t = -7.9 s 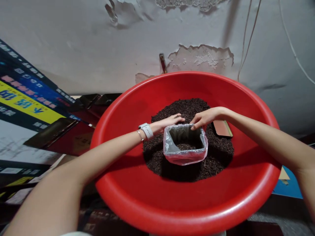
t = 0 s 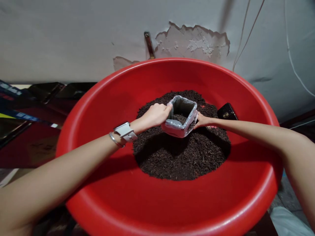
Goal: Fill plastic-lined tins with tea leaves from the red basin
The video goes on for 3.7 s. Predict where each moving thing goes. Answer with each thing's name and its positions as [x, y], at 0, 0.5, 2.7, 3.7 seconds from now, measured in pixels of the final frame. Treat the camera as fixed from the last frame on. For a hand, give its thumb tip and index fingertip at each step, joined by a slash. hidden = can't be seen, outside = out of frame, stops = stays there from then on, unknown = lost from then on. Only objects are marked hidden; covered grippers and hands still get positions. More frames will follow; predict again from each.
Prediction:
left hand: [171, 105]/[166, 117] [171, 106]/[167, 117] [187, 94]/[185, 100] [186, 96]/[183, 103]

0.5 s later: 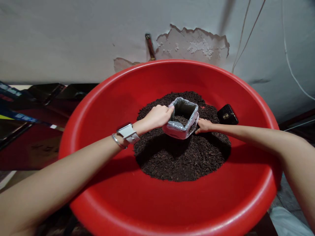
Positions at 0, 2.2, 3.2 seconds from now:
left hand: [173, 107]/[168, 118] [188, 96]/[186, 102] [187, 97]/[184, 104]
right hand: [195, 134]/[193, 123] [195, 110]/[194, 106] [196, 128]/[195, 112]

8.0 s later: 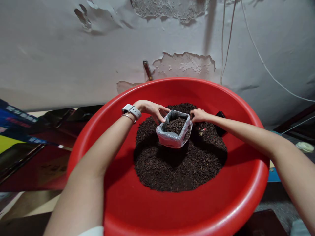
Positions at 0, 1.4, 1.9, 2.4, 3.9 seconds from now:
clear plastic liner bag: [174, 129] [175, 129] [175, 130] [175, 121] [175, 129]

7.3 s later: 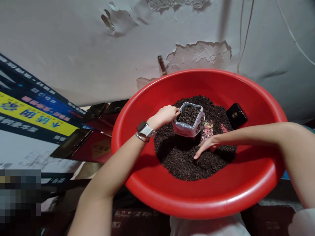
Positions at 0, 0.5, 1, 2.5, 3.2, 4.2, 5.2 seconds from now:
clear plastic liner bag: [188, 120] [188, 119] [186, 125] [186, 125] [186, 125] [187, 120] [188, 108]
left hand: [179, 113]/[180, 114] [179, 113]/[181, 114] [171, 105]/[173, 105] [173, 104]/[175, 102] [163, 95]/[167, 91] [180, 104]/[184, 115] [176, 101]/[174, 96]

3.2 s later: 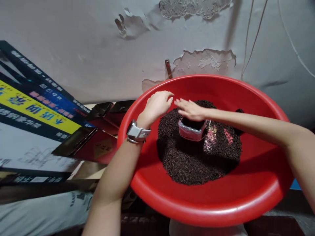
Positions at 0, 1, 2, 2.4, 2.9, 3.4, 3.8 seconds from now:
red square tea tin: [192, 130] [194, 126] [199, 125] stops
clear plastic liner bag: [192, 128] [194, 123] [197, 111] [200, 110] [201, 109] [196, 106] [199, 109]
left hand: [171, 98]/[175, 94] [186, 107]/[189, 119] [184, 105]/[182, 99] [188, 121]/[187, 115] [178, 109]/[171, 102] [194, 127]/[199, 124] [193, 114]/[194, 116]
right hand: [177, 112]/[173, 104] [205, 105]/[205, 117] [209, 101]/[209, 101] [214, 94]/[210, 96] [212, 92]/[207, 92] [210, 117]/[201, 113] [217, 106]/[214, 108]

